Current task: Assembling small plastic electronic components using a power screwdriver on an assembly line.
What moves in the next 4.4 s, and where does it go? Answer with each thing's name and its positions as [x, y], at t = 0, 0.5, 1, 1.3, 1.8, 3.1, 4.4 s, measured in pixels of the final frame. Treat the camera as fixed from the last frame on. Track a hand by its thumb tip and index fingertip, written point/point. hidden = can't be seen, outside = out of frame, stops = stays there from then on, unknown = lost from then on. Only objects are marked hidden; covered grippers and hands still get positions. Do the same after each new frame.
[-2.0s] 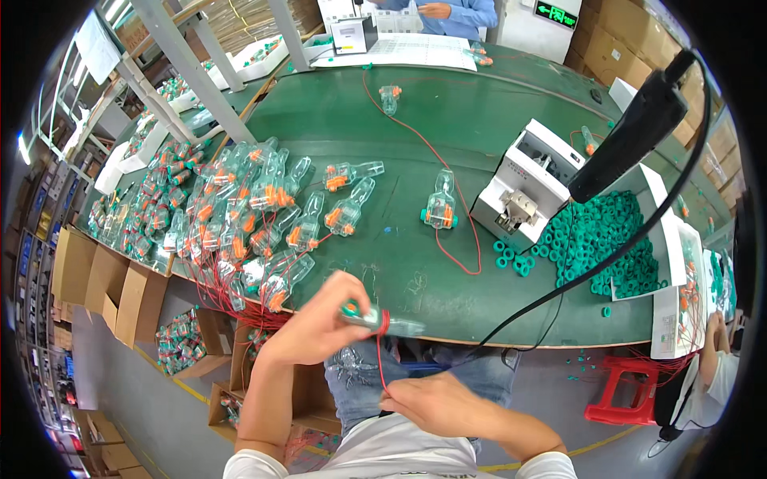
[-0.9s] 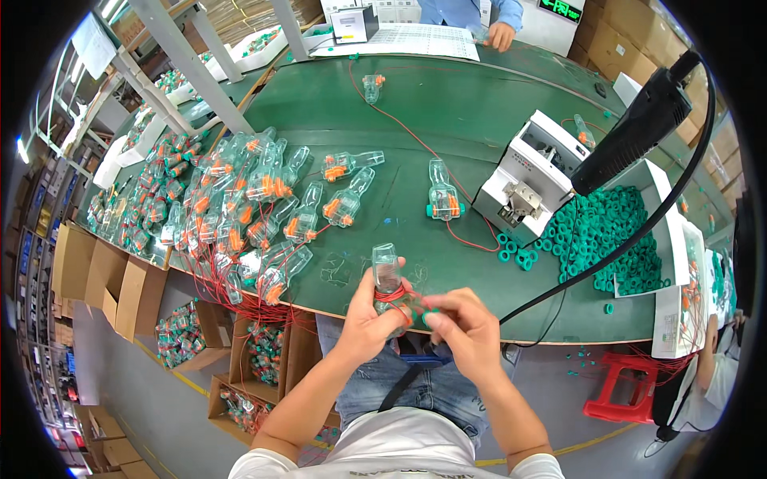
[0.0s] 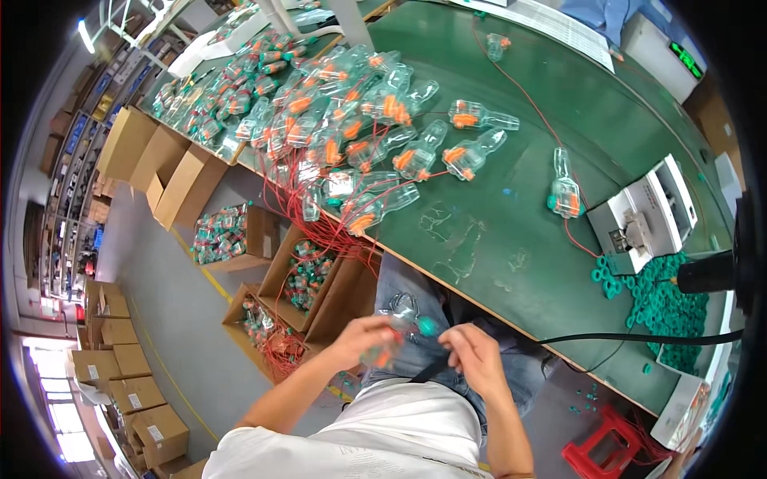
clear plastic toy with red cord: [388, 333] [301, 258] hidden hidden hidden hidden hidden
clear plastic toy with green wheels and red cord: [563, 187] [563, 187] [529, 224] stops
clear plastic toy with red cord: [496, 47] [496, 47] [496, 47] [496, 47] [465, 39] [548, 110] [548, 110]
left hand: [385, 334]/[396, 329] [298, 260]/[305, 264] [510, 100]/[488, 85] [478, 60]/[465, 42] [493, 48]/[488, 40] [540, 223]/[542, 208] [534, 331]/[538, 321]
right hand: [454, 338]/[449, 342] [565, 244]/[574, 235] [510, 288]/[514, 279] [522, 293]/[538, 275] [522, 302]/[539, 283] [446, 374]/[452, 377] [545, 333]/[539, 336]

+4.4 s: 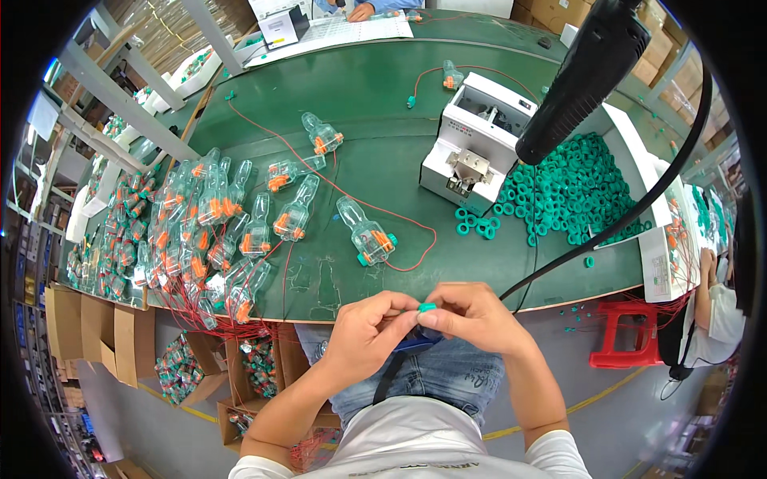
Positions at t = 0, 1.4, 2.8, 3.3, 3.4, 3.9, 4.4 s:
clear plastic toy with red cord: [321, 134] [321, 134] [321, 134] [352, 117] [361, 141] [358, 345] [351, 348]
black power screwdriver: [580, 81] [506, 109] [637, 179] [547, 75] stops
left hand: [414, 318]/[415, 307] [432, 289]/[433, 273] [421, 232]/[414, 219] [342, 120]/[359, 109] [337, 153]/[367, 129] [338, 351]/[342, 312] [339, 364]/[323, 342]
right hand: [424, 314]/[430, 317] [517, 108]/[497, 70] [602, 200]/[614, 156] [547, 204]/[592, 179] [458, 243]/[506, 201] [410, 301]/[406, 293] [373, 385]/[368, 378]

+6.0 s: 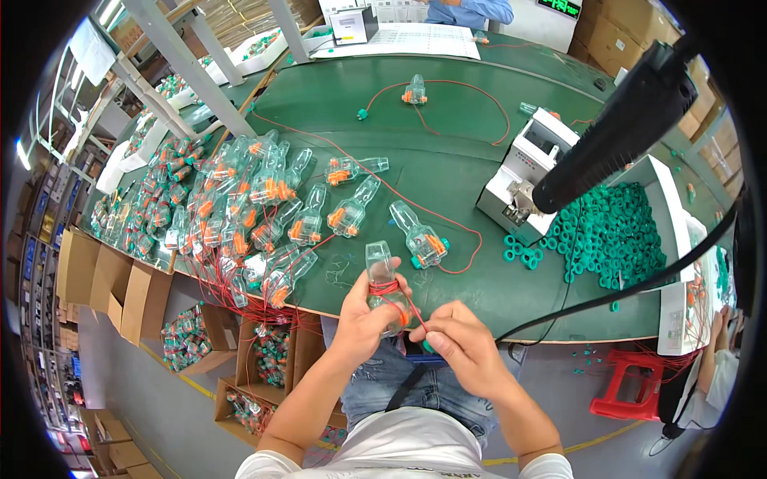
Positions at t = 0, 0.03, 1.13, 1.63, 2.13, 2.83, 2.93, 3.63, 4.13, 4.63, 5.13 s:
clear plastic toy with red cord: [385, 287] [387, 286] [418, 322] [430, 296] [438, 305] [427, 309] [427, 310] [440, 334] [432, 379] [244, 356] hidden
small green plastic wheel: hidden hidden hidden [471, 326] [442, 344] hidden hidden hidden hidden hidden hidden
small green plastic wheel: hidden hidden hidden hidden hidden [458, 337] [457, 340] [452, 370] hidden hidden hidden
left hand: [399, 309]/[395, 263] [401, 310]/[398, 263] [435, 331]/[428, 305] [439, 286]/[429, 270] [444, 307]/[439, 286] [423, 286]/[443, 282] [421, 285]/[446, 282] [445, 316]/[463, 316] [444, 394]/[451, 384] [261, 343]/[267, 344] [347, 222]/[349, 222]
right hand: [429, 336]/[420, 333] [432, 333]/[423, 328] [498, 300]/[503, 292] [476, 323]/[480, 313] [452, 336]/[457, 319] [464, 336]/[463, 335] [460, 341]/[459, 341] [454, 368]/[446, 358] [438, 409]/[445, 362] [479, 310]/[481, 298] [495, 304]/[495, 301]

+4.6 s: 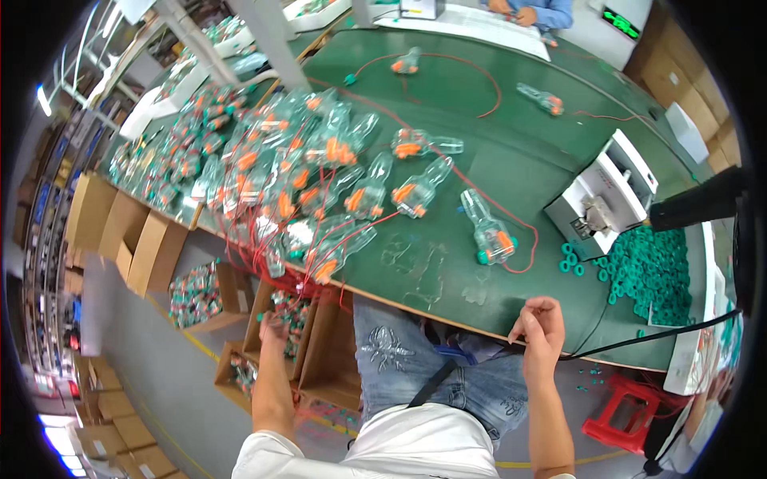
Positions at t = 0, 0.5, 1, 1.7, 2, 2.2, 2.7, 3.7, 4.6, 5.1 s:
clear plastic toy with red cord: [407, 61] [407, 61] [407, 61] [407, 61] [407, 61] [407, 61] [407, 61] [407, 61] [442, 114] [536, 202]
black power screwdriver: [701, 201] [701, 201] [701, 201] [708, 208] [682, 217] [682, 207] [641, 239] [704, 205] stops
left hand: [294, 308]/[299, 310] [433, 205]/[432, 205] [393, 93]/[386, 92] [518, 342]/[541, 315] [526, 341]/[551, 324] [519, 337]/[543, 320] [533, 315]/[539, 298] [542, 352]/[545, 344] [445, 121]/[423, 103] [513, 201]/[514, 180]
right hand: [538, 320]/[542, 309] [550, 317]/[551, 314] [541, 318]/[544, 313] [721, 187]/[731, 185] [706, 227]/[700, 177] [706, 225]/[692, 169] [670, 257]/[645, 190] [637, 269]/[666, 241] [499, 405]/[498, 394] [477, 357]/[502, 313]

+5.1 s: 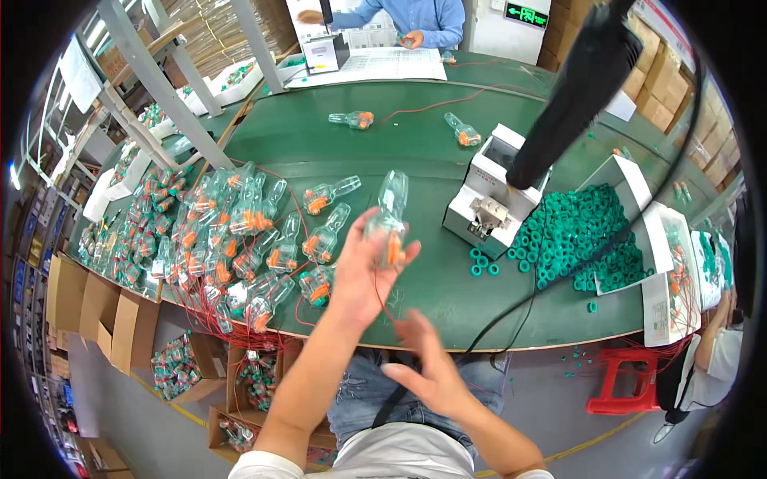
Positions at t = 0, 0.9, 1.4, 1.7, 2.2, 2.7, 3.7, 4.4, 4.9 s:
clear plastic toy with red cord: [388, 222] [365, 373] [351, 337] [338, 369] [361, 342] [378, 302] [395, 318] [419, 305] [407, 303]
small green plastic wheel: hidden hidden hidden hidden hidden hidden hidden [416, 354] [395, 342]
left hand: [377, 226]/[381, 206] [370, 387]/[360, 362] [361, 382]/[353, 359] [359, 380]/[350, 362] [381, 367]/[393, 333] [391, 330]/[392, 286] [388, 314]/[388, 307] [418, 311]/[409, 294] [402, 293]/[414, 291]
right hand: [391, 372]/[407, 327] [397, 407]/[400, 400] [394, 405]/[395, 400] [391, 408]/[388, 400] [392, 379]/[405, 373] [418, 323]/[415, 317] [466, 288]/[476, 282] [421, 347]/[431, 320] [468, 303]/[475, 296]

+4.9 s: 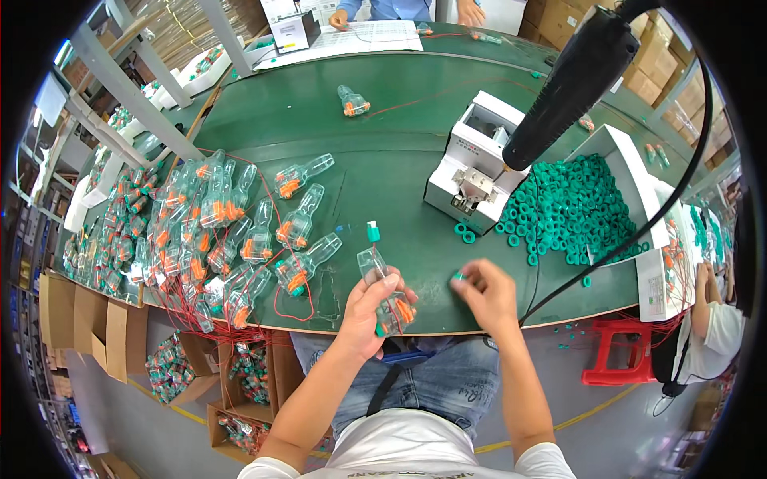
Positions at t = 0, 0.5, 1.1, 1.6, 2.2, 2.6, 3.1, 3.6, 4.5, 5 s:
clear plastic toy with red cord: [386, 293] [389, 317] [257, 383] [245, 362] hidden hidden hidden hidden hidden hidden
clear plastic toy with red cord: [352, 102] [352, 102] [352, 102] [352, 102] [352, 102] [346, 99] [386, 207] [384, 213] stops
small green plastic wheel: [380, 329] [314, 376] [254, 413] hidden hidden hidden hidden hidden hidden hidden
small green plastic wheel: [458, 278] [415, 348] [282, 399] hidden hidden hidden hidden hidden hidden hidden
left hand: [384, 277]/[396, 272] [394, 308]/[401, 311] [260, 397]/[264, 366] [256, 365]/[264, 364] [370, 116]/[370, 94] [422, 199]/[418, 189] [370, 240]/[377, 225] [361, 312]/[361, 286] [304, 354]/[298, 347] [360, 354]/[363, 351]
right hand: [456, 282]/[462, 274] [417, 341]/[415, 338] [452, 289]/[452, 293] [450, 289]/[451, 292] [448, 294]/[452, 296] [445, 277]/[449, 255] [415, 345]/[417, 344] [410, 398]/[412, 405] [402, 336]/[394, 313] [412, 323]/[405, 302]

